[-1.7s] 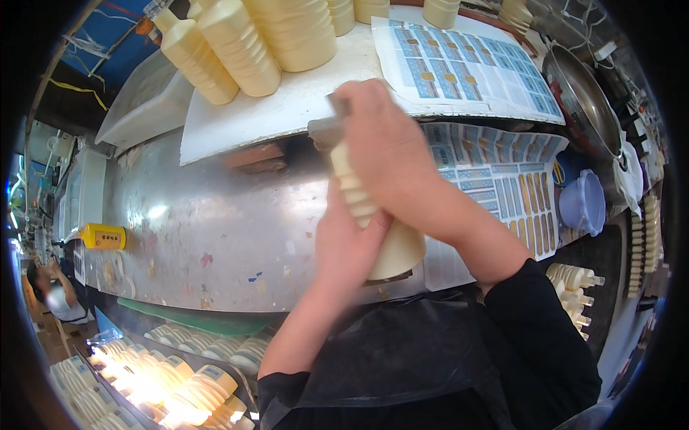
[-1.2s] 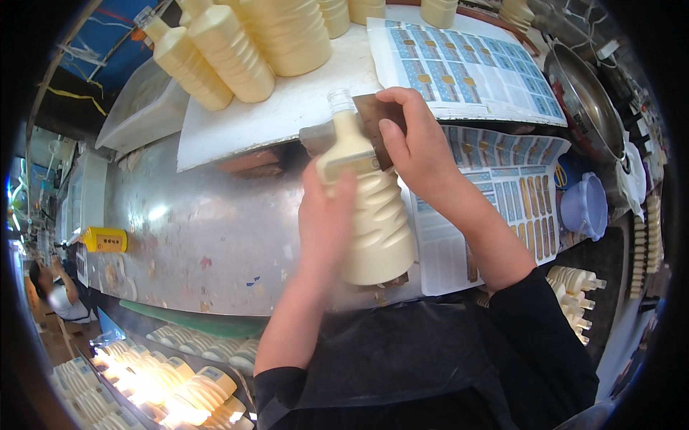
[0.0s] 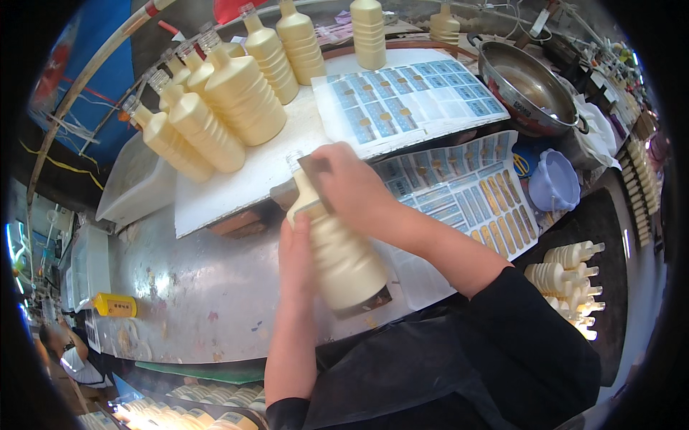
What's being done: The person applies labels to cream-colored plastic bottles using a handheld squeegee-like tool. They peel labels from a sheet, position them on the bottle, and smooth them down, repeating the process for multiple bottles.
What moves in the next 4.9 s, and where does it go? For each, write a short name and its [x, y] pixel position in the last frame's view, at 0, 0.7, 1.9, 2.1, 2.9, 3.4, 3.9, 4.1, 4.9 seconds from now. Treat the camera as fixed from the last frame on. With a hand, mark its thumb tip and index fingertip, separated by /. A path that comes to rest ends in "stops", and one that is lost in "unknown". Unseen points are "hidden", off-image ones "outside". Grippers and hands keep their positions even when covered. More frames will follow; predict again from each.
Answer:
brown flat squeegee: [314, 177] [422, 169] hidden hidden [408, 299] [406, 299] [407, 299] [407, 299] [347, 317]
blue label with gold emblem: [402, 114] [405, 116] [358, 272] [353, 276] stops
left hand: [303, 213]/[304, 203] [292, 246]/[294, 232] [332, 273]/[305, 257] [329, 276]/[305, 259] [340, 279]/[306, 258] [339, 279]/[306, 257] [333, 281]/[306, 255] [333, 281]/[307, 254] [312, 284]/[306, 259]
right hand: [325, 176]/[319, 158] [415, 132]/[410, 124] [402, 277]/[387, 279] [398, 278]/[383, 282] [367, 269]/[365, 246] [368, 268]/[365, 249] [369, 266]/[363, 248] [369, 265]/[364, 247] [372, 307]/[360, 301]

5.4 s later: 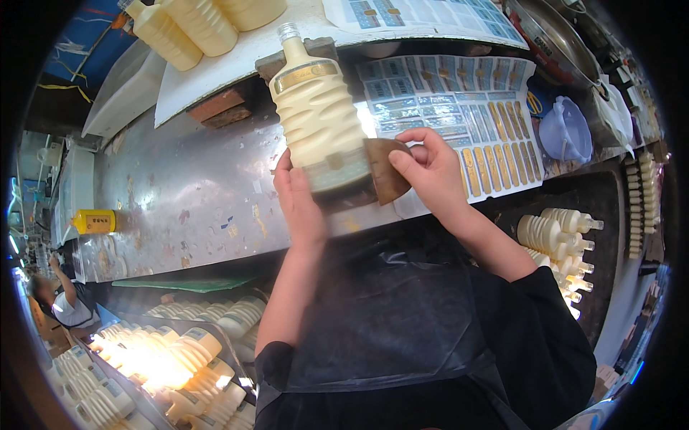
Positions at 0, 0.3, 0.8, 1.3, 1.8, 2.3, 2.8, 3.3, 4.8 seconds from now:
brown flat squeegee: [386, 169] [371, 155] [366, 162] [361, 169] [354, 185] [370, 181] [380, 161] [362, 154] [468, 177]
blue label with gold emblem: [335, 162] [341, 159] [354, 153] [332, 165] [331, 165] [333, 164] [333, 160] [345, 157] hidden
left hand: [294, 168]/[292, 148] [311, 172]/[297, 152] [285, 173]/[303, 148] [301, 172]/[296, 150] [310, 166]/[289, 148] [303, 167]/[297, 145] [282, 166]/[295, 145] [344, 183]/[304, 142] [330, 179]/[331, 142]
right hand: [391, 157]/[392, 143] [398, 162]/[387, 147] [342, 220]/[319, 205] [367, 160]/[375, 139] [363, 174]/[363, 154] [380, 168]/[383, 149] [387, 148]/[387, 132] [384, 161]/[377, 154] [463, 146]/[452, 161]

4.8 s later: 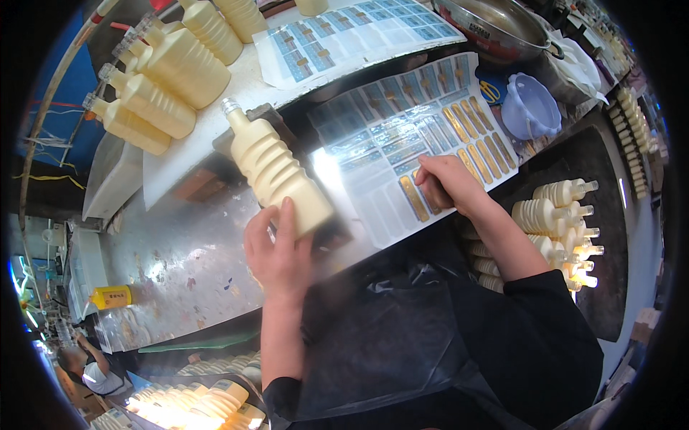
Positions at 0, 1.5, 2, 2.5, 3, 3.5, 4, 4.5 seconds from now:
cream ribbed bottle: [277, 174] [277, 179] [277, 179] [277, 179] [287, 183] stops
brown flat squeegee: [435, 191] hidden [407, 242] [320, 175] [313, 170] [328, 159] [326, 172] [331, 168]
narrow blue strip label: [408, 166] [381, 227] [325, 195] [257, 157] [260, 154] [271, 155] [267, 156] [264, 152]
left hand: [303, 231]/[290, 201] [371, 229]/[385, 238] [347, 248]/[346, 251] [238, 161]/[241, 166] [237, 160]/[241, 158] [241, 165]/[243, 160] [236, 169]/[241, 161] [261, 173]/[248, 159]
right hand: [422, 163]/[416, 181] [392, 249]/[387, 241] [351, 224]/[333, 222] [271, 152]/[271, 139] [274, 140]/[269, 124] [286, 124]/[289, 118] [279, 135]/[287, 130] [285, 130]/[284, 127]

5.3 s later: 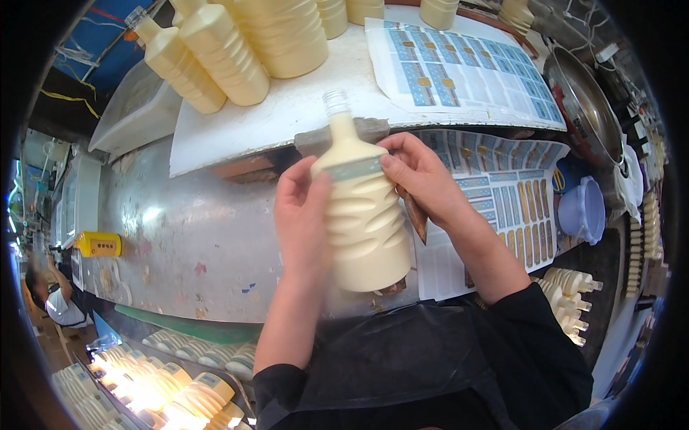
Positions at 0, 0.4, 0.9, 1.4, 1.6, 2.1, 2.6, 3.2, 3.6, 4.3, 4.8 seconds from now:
brown flat squeegee: [416, 214] [414, 215] [426, 227] [425, 237] [417, 252] [417, 236] [414, 222] [413, 218] [410, 222] [408, 220] [394, 128]
left hand: [323, 174]/[314, 161] [320, 174]/[315, 160] [368, 213]/[325, 182] [361, 213]/[324, 181] [348, 216]/[337, 178] [355, 218]/[322, 178] [314, 171]/[312, 160] [309, 171]/[308, 158] [313, 173]/[310, 161] [318, 172]/[312, 156] [278, 168]/[308, 152]
right hand: [379, 157]/[376, 151] [377, 156]/[375, 149] [396, 171]/[382, 162] [398, 177]/[385, 159] [396, 186]/[385, 160] [388, 184]/[380, 158] [377, 161]/[373, 151] [379, 156]/[372, 149] [374, 162]/[372, 155] [372, 163]/[373, 156] [401, 116]/[392, 100]

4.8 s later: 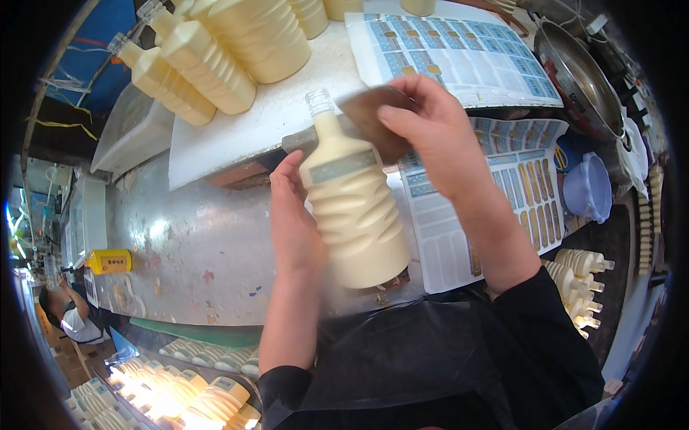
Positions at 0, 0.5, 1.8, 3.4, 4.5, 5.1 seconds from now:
cream ribbed bottle: [353, 207] [356, 208] [359, 208] [354, 227] [351, 205] [348, 204]
brown flat squeegee: [379, 121] [373, 121] [372, 122] [294, 124] [446, 145] [510, 128]
narrow blue strip label: [342, 167] [347, 169] [347, 169] hidden [337, 164] [329, 163]
left hand: [269, 173]/[299, 154] [311, 177]/[306, 164] [324, 181]/[311, 163] [322, 181]/[307, 161] [347, 238]/[308, 208] [334, 239]/[306, 208]
right hand: [384, 108]/[375, 93] [379, 114]/[378, 88] [381, 120]/[376, 86] [315, 151]/[302, 112] [446, 98]/[439, 99] [515, 90]/[513, 81]

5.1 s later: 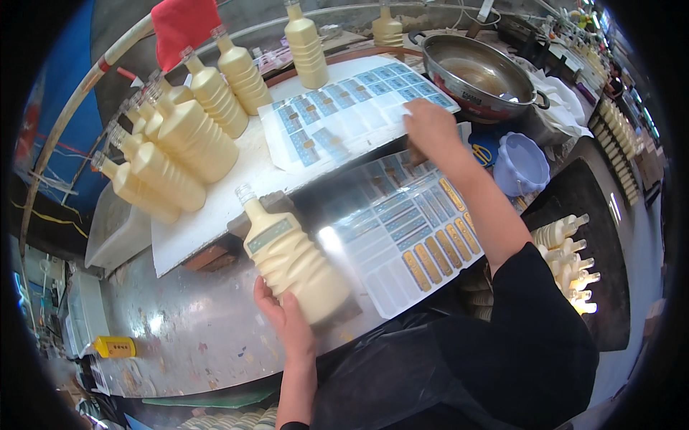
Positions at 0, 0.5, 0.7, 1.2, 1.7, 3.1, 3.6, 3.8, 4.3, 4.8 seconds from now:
brown flat squeegee: [417, 154] [426, 186] [430, 201] [401, 258] [368, 315] [369, 316] [347, 266] [314, 279] [320, 297] [304, 298]
small blue rectangular label: hidden [422, 119] [398, 157] [311, 292] [314, 294] [315, 296] [318, 294] [319, 296] [314, 304] [316, 296]
left hand: [287, 293]/[262, 274] [284, 296]/[262, 281] [296, 307]/[270, 290] [302, 295]/[273, 283] [308, 301]/[274, 287] [311, 302]/[273, 286] [312, 300]/[273, 285] [307, 299]/[272, 284] [279, 300]/[271, 281] [281, 299]/[273, 281]
right hand: [409, 119]/[407, 112] [434, 128]/[429, 126] [405, 168]/[400, 166] [343, 304]/[330, 298] [330, 290]/[335, 257] [326, 294]/[336, 259] [339, 255]/[331, 244] [324, 279]/[314, 268] [330, 295]/[323, 277] [328, 306]/[316, 303]

